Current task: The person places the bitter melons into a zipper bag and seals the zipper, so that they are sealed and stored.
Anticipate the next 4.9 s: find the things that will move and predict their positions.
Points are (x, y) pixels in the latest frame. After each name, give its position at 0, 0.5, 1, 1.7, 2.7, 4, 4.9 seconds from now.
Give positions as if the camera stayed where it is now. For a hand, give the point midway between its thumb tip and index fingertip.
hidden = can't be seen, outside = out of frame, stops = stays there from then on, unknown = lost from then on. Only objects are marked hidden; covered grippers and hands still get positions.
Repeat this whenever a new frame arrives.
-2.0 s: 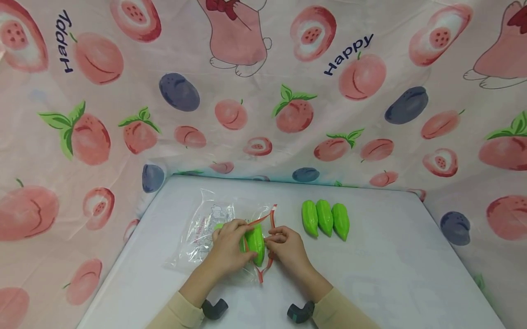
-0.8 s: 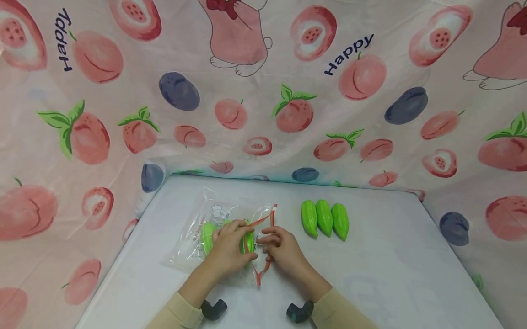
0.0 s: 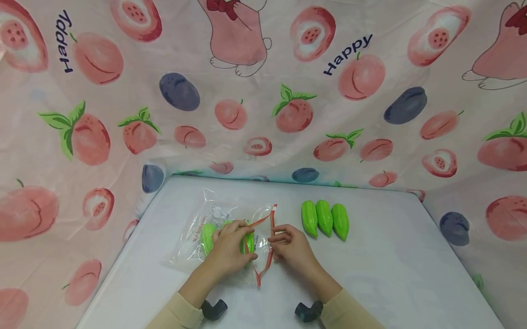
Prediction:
right hand: (273, 237) (280, 235) (288, 233) (299, 233) (327, 228) (348, 219) (351, 215)

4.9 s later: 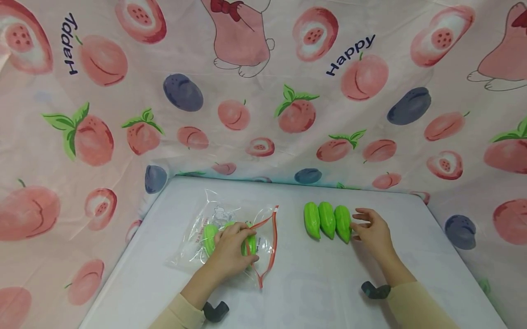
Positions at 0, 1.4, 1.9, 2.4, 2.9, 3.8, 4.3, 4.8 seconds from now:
green bitter melon: (343, 223) (343, 220) (342, 221) (343, 222) (344, 221) (338, 225) (330, 227) (317, 233)
right hand: (354, 215) (348, 215) (348, 216) (349, 217) (348, 216) (342, 219) (334, 221) (322, 228)

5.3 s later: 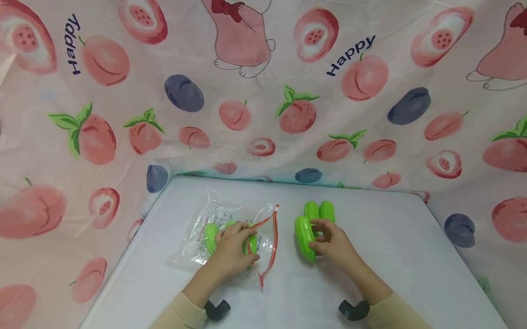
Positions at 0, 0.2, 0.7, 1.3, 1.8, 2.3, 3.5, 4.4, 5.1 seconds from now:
green bitter melon: (306, 239) (301, 241) (288, 243) (278, 245) (272, 242) (266, 244) (258, 246) stops
right hand: (310, 232) (306, 234) (293, 237) (282, 237) (276, 234) (271, 237) (271, 241) (274, 241) (284, 238)

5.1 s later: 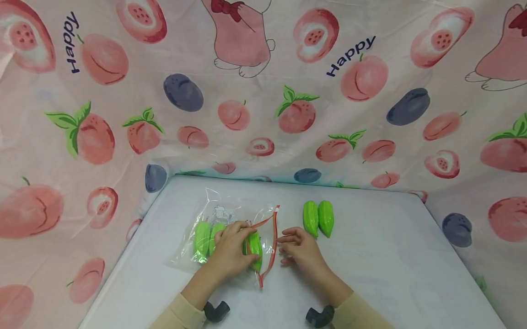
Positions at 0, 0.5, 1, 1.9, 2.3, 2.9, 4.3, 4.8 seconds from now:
right hand: (283, 239) (291, 235) (300, 231) (319, 225) (327, 221) (334, 217) stops

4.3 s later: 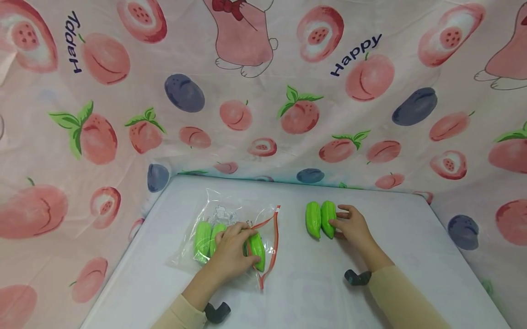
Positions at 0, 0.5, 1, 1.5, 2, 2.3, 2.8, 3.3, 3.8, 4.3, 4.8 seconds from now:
green bitter melon: (329, 219) (328, 220) (332, 222) (333, 222) (332, 222) (327, 223) (318, 226) (305, 233) (292, 242) (282, 247) (276, 247)
right hand: (335, 213) (334, 215) (337, 216) (339, 216) (336, 216) (331, 218) (322, 222) (310, 229) (297, 237) (286, 242) (280, 241)

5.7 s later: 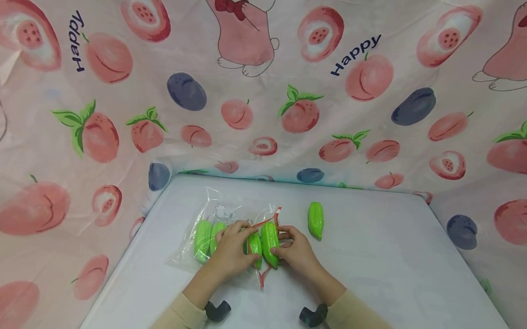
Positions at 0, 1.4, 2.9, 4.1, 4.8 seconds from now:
green bitter melon: (270, 244) (262, 247) (258, 250) stops
right hand: (274, 239) (271, 242) (274, 243) (276, 244) (290, 236)

